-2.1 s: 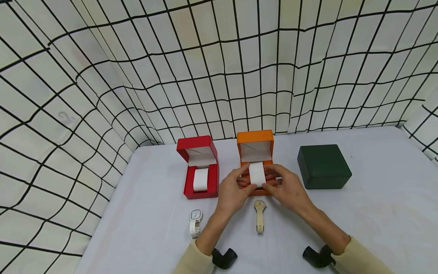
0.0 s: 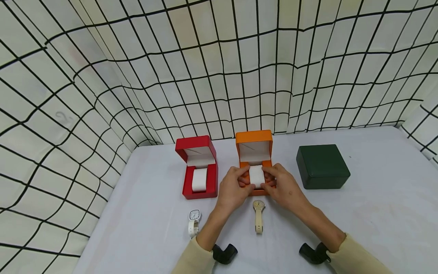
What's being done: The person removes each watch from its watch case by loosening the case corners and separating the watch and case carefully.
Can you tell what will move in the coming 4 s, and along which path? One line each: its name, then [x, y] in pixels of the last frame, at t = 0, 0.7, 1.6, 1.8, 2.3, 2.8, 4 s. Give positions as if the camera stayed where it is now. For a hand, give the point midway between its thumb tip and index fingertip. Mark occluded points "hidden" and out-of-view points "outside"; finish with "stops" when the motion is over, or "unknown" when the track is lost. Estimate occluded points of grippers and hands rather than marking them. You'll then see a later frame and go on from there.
left hand: [243, 176] [243, 174] [265, 173] [269, 174] [276, 175] [281, 177] [294, 183]
right hand: [253, 178] [257, 177] [288, 161] [293, 158] [307, 154] [315, 154] [317, 158]

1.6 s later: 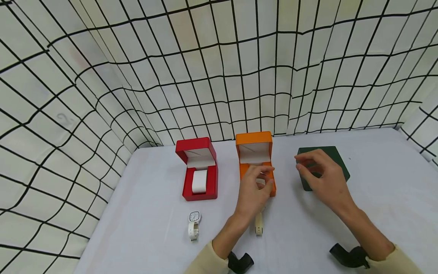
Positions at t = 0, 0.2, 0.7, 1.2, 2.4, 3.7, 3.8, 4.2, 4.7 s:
left hand: [265, 175] [269, 175] [276, 176] [281, 179] [294, 185] [297, 181] [298, 181] [299, 177] [299, 173]
right hand: [287, 163] [293, 160] [307, 156] [315, 155] [317, 160] [319, 164] stops

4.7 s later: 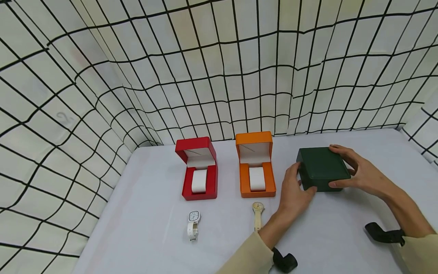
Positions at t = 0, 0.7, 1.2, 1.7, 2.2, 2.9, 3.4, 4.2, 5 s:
right hand: [319, 165] [320, 164] [320, 162] [319, 158] [319, 152] [319, 150] [319, 149] [318, 150] [319, 144]

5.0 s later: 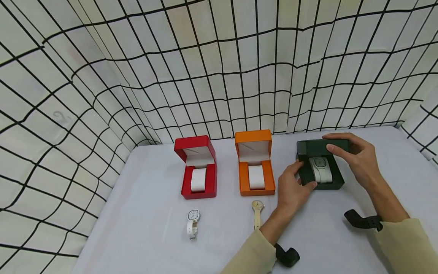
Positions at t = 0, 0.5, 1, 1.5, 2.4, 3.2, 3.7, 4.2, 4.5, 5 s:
right hand: [318, 142] [318, 139] [318, 139] [318, 134] [315, 126] [321, 129] [329, 144] [320, 156] [311, 160] [307, 164]

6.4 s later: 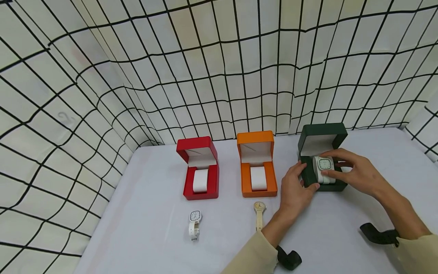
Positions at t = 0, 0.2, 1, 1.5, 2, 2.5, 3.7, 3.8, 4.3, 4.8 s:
pale green wristwatch: [325, 167] [326, 166] [328, 164] [332, 161] [334, 162] [331, 163] [327, 168] [325, 169] [325, 172] [324, 174]
right hand: [310, 165] [311, 165] [315, 161] [318, 159] [321, 160] [318, 160] [314, 165] [314, 165] [313, 169] [313, 171]

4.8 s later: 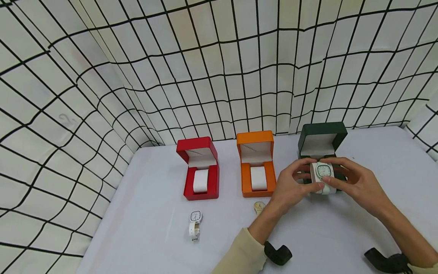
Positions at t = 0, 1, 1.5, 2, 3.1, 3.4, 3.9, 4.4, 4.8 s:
right hand: [314, 171] [317, 171] [314, 177] [313, 178] [314, 180] stops

